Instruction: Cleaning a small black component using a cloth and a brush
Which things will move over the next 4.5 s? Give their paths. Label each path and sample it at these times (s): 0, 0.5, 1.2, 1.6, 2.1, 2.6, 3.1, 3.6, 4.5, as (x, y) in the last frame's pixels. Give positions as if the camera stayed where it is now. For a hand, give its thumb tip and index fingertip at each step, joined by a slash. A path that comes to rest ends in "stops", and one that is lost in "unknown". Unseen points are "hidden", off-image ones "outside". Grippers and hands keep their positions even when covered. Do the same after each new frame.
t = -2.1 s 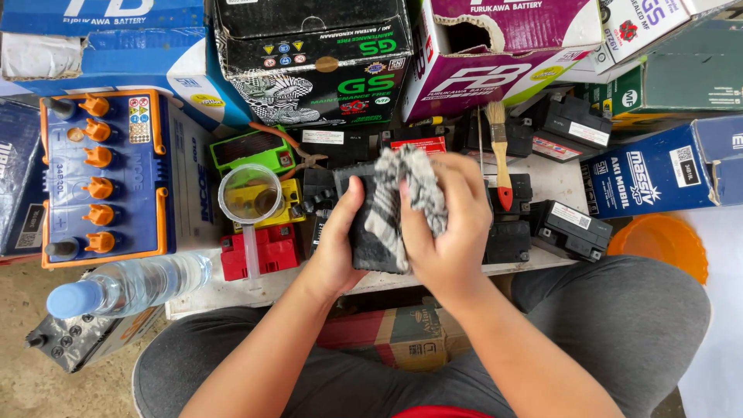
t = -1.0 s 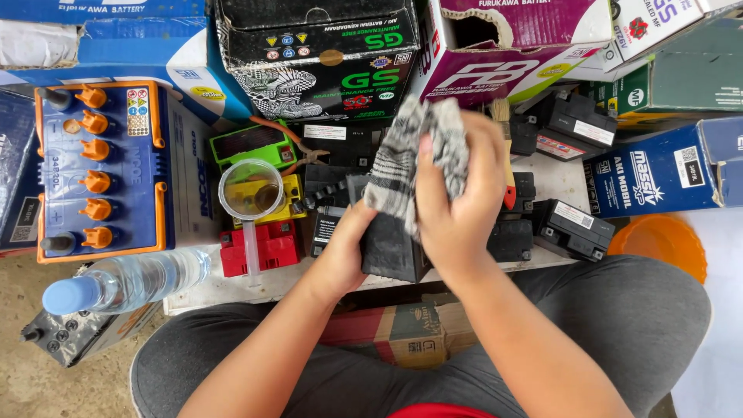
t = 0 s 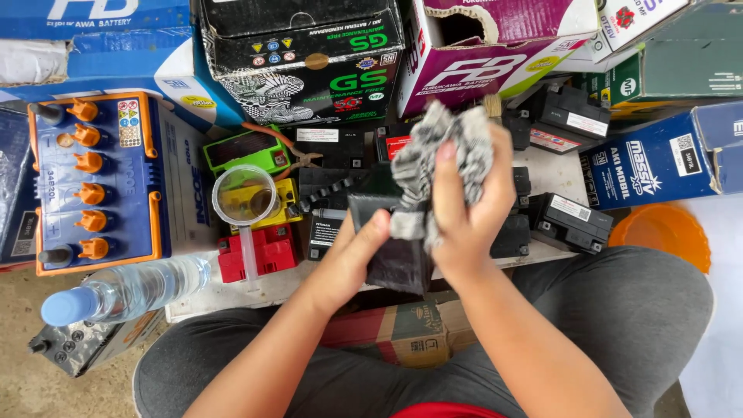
small black battery: (392, 232) (384, 221) (367, 204) (384, 225) (367, 199) (363, 199) (371, 189) (406, 206) (430, 182)
black and white checked cloth: (439, 165) (435, 211) (406, 229) (415, 164) (407, 231) (408, 199) (442, 249) (450, 223) (479, 199)
left hand: (394, 224)/(398, 200) (376, 194)/(395, 180) (343, 177)/(383, 167) (360, 189)/(401, 188) (326, 164)/(380, 162) (325, 162)/(383, 162) (335, 163)/(378, 154) (401, 179)/(372, 133) (435, 245)/(412, 134)
right hand: (457, 146)/(454, 133) (442, 202)/(442, 192) (403, 225)/(415, 218) (414, 146)/(425, 137) (411, 235)/(409, 222) (412, 195)/(418, 185) (442, 260)/(448, 250) (416, 271)/(424, 138) (445, 244)/(431, 134)

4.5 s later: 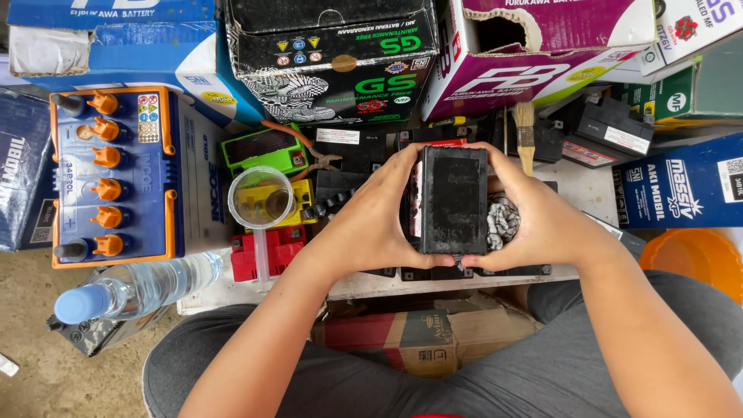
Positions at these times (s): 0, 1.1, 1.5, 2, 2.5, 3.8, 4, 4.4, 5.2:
small black battery: (450, 200) (447, 201) (445, 202) (428, 211) (438, 210) stops
black and white checked cloth: (502, 221) (527, 229) (493, 174) (422, 185) (450, 147) (434, 179) (428, 149) (436, 191) (448, 193)
left hand: (451, 267)/(435, 147) (450, 266)/(432, 146) (445, 266)/(424, 146) (442, 257)/(441, 164) (442, 265)/(416, 143) (439, 261)/(417, 143) (443, 263)/(415, 142) (444, 268)/(418, 143) (443, 261)/(420, 147)
right hand: (462, 266)/(455, 148) (502, 268)/(490, 164) (535, 161)/(520, 88) (408, 212)/(417, 166) (445, 163)/(442, 131) (416, 191)/(432, 190) (422, 149)/(411, 110) (445, 189)/(431, 171) (436, 231)/(449, 181)

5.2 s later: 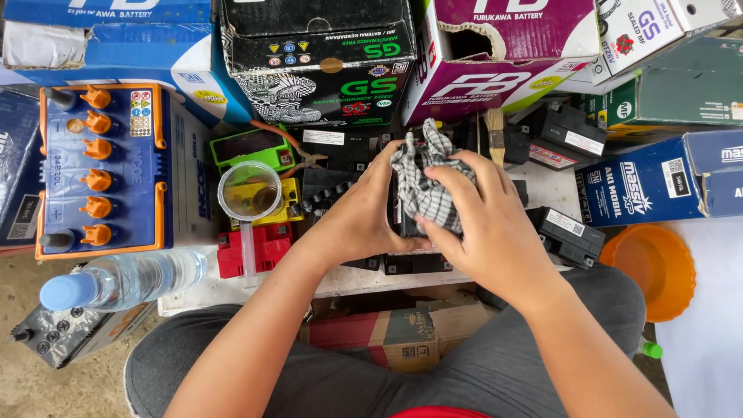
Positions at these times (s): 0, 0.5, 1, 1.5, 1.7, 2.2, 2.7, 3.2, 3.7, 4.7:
black and white checked cloth: (432, 180) (418, 165) (406, 126) (409, 159) (408, 123) (425, 187) (439, 127) (448, 168) (458, 173) (449, 184)
right hand: (421, 216)/(433, 169) (411, 204)/(424, 164) (396, 153)/(416, 117) (400, 190)/(417, 151) (397, 143)/(418, 111) (411, 223)/(430, 185) (426, 147)/(456, 113) (433, 192)/(463, 155) (440, 199)/(476, 165) (435, 220)/(458, 180)

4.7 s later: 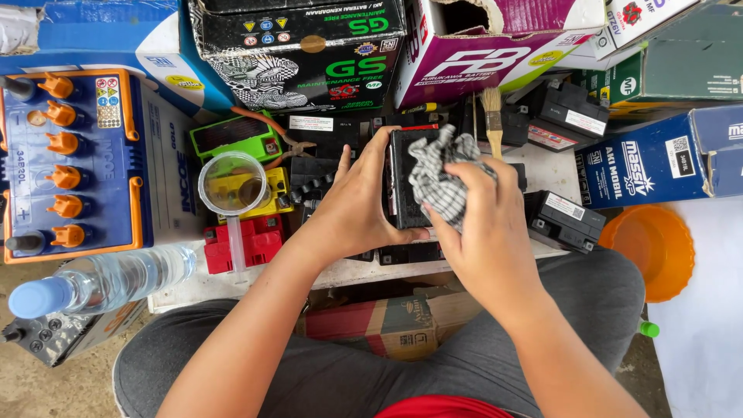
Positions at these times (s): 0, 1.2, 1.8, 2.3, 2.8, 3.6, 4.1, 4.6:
black and white checked cloth: (445, 172) (406, 103) (435, 191) (409, 141) (423, 173) (404, 125) (437, 184) (427, 164)
right hand: (431, 210)/(454, 167) (400, 135)/(420, 92) (436, 239)/(430, 193) (404, 170)/(407, 137) (408, 200)/(423, 174) (396, 132)/(398, 104) (428, 201)/(433, 181) (414, 187)/(412, 160)

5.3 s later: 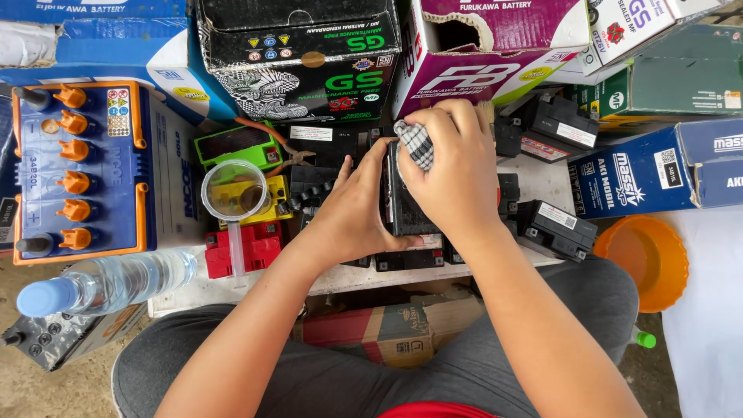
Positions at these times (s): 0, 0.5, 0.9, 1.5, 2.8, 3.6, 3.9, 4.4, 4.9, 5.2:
black and white checked cloth: (416, 144) (437, 196) (413, 141) (439, 193) (423, 162) (408, 196) (409, 169) (421, 200) (422, 137) (439, 174)
right hand: (407, 143)/(411, 119) (425, 210)/(423, 187) (405, 146)/(405, 112) (427, 203)/(433, 178) (416, 169)/(420, 158) (396, 213)/(401, 197) (399, 181)/(403, 163) (410, 215)/(419, 201) (412, 116)/(426, 109) (428, 166)/(445, 158)

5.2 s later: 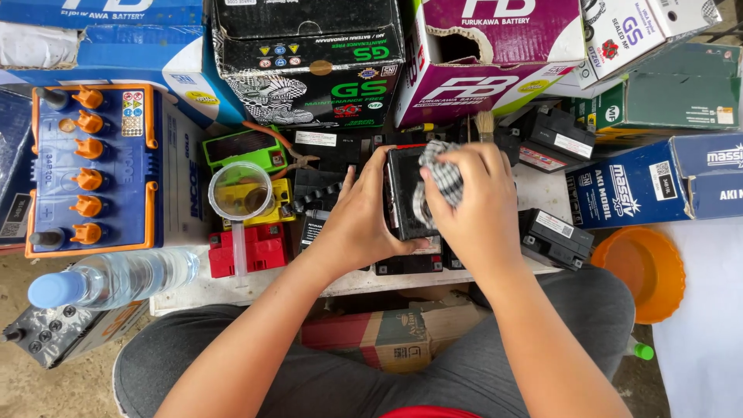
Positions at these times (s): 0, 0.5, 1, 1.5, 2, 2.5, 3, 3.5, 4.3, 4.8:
black and white checked cloth: (438, 180) (432, 159) (444, 207) (495, 232) (460, 175) (510, 114) (349, 68) (348, 129) stops
wooden paintbrush with red tip: (485, 132) (485, 132) (485, 132) (485, 132) (485, 132) (485, 132) (485, 132) (485, 132) (490, 164) (482, 245)
black battery cap strip: (318, 195) (318, 195) (318, 195) (318, 195) (318, 195) (318, 195) (335, 190) (352, 186) (356, 183) (371, 206)
left hand: (423, 251)/(393, 147) (425, 249)/(395, 144) (418, 250)/(394, 145) (429, 249)/(399, 144) (427, 249)/(396, 143) (416, 257)/(377, 140) (338, 202)/(358, 167) (318, 212)/(347, 173) (351, 199)/(365, 154) (362, 208)/(361, 168)
right hand: (427, 171)/(444, 164) (423, 143)/(438, 136) (434, 208)/(439, 202) (486, 213)/(489, 193) (451, 145)/(459, 131) (511, 74)/(535, 57) (352, 117)/(363, 58) (343, 162)/(344, 116) (487, 170)/(502, 148) (491, 263)/(506, 228)

